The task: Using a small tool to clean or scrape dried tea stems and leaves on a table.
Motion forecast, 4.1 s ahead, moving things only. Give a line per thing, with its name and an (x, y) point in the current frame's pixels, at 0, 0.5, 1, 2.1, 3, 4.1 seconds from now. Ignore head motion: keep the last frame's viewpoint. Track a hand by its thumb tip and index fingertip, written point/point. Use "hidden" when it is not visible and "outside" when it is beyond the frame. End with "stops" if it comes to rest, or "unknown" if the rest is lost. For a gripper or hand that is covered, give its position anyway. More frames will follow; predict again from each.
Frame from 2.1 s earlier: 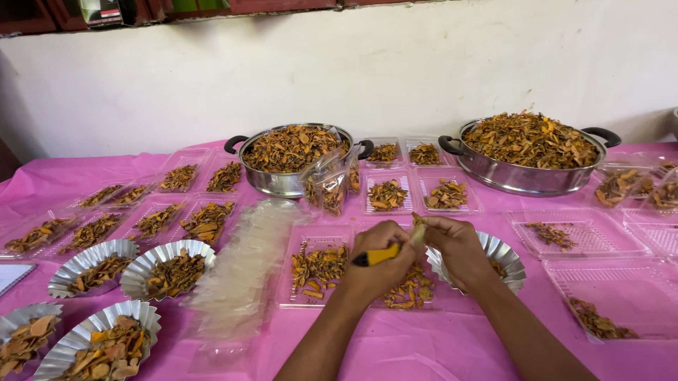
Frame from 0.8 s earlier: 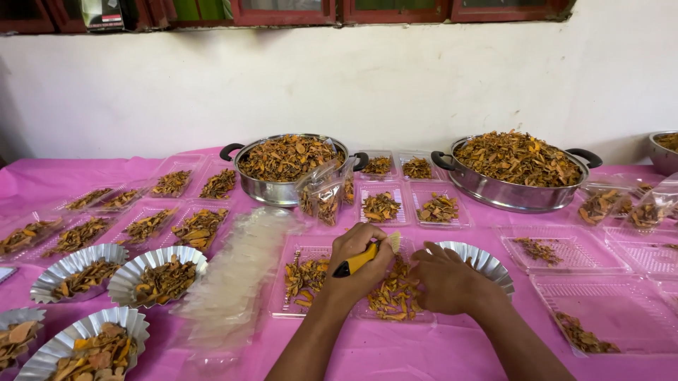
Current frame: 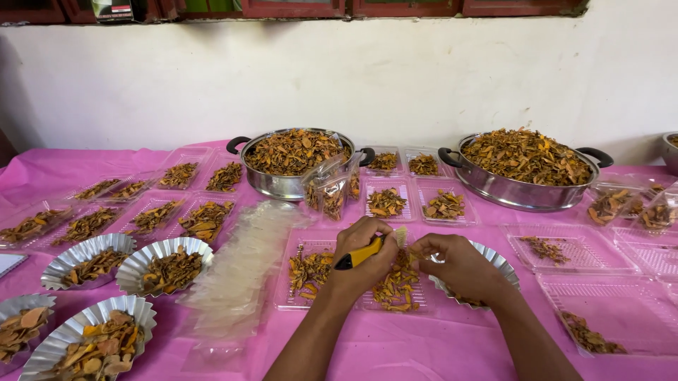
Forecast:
right hand: (416, 267)/(410, 258) (417, 241)/(405, 233) (419, 239)/(407, 237) (406, 257)/(404, 242) (413, 254)/(412, 240) (414, 272)/(411, 265)

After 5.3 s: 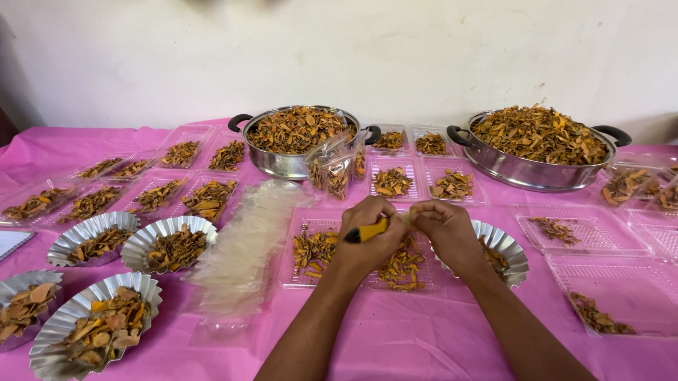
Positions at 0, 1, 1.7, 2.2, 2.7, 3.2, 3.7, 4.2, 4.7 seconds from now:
left hand: (395, 217)/(393, 221) (399, 218)/(396, 222) (390, 213)/(392, 216) (399, 228)/(396, 231) (396, 212)/(398, 209) (406, 229)/(406, 228) (394, 218)/(394, 219) stops
right hand: (411, 220)/(406, 208) (449, 232)/(455, 239) (412, 222)/(407, 223) (418, 209)/(412, 207) (417, 213)/(407, 208) (437, 218)/(428, 219) (416, 264)/(410, 258) (408, 272)/(416, 273) (408, 277)/(419, 271)

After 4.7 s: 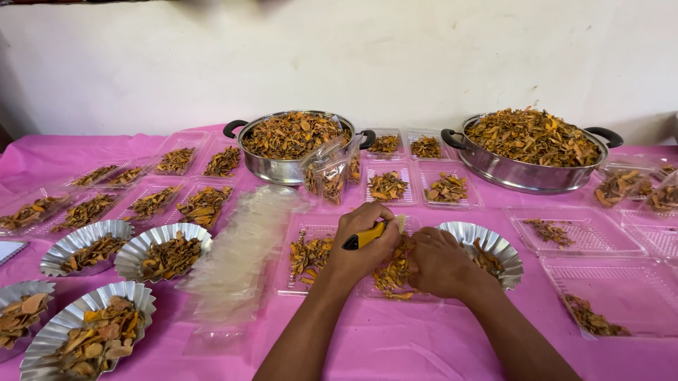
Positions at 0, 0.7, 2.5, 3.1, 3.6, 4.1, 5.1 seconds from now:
left hand: (393, 221)/(392, 224) (384, 214)/(385, 216) (405, 227)/(399, 231) (406, 228)/(402, 233) (403, 227)/(399, 229) (397, 222)/(395, 227) (399, 222)/(395, 227)
right hand: (407, 280)/(418, 273) (413, 236)/(404, 240) unknown

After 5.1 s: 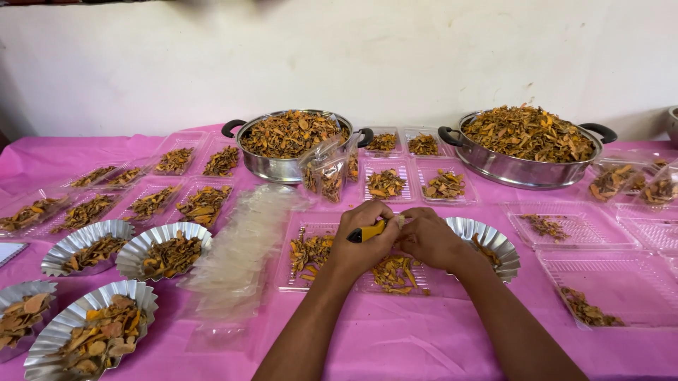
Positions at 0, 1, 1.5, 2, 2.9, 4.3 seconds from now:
small brush with yellow and black handle: (375, 230) (377, 230) (363, 222) (364, 221) (368, 228) (356, 224)
left hand: (396, 221)/(392, 225) (401, 223)/(398, 222) (385, 215)/(387, 215) (392, 220)/(399, 218) (390, 215)/(390, 217) (379, 212)/(382, 218)
right hand: (398, 247)/(395, 244) (408, 212)/(402, 208) (411, 211)/(403, 211) (416, 210)/(411, 212) (394, 265)/(391, 257) (400, 230)/(397, 229)

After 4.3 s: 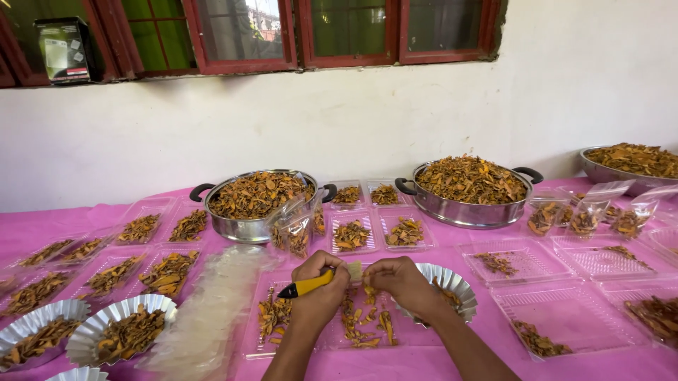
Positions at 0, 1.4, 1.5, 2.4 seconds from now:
left hand: (342, 267)/(344, 272) (351, 279)/(349, 284) (355, 268)/(353, 264) (354, 269)/(351, 260)

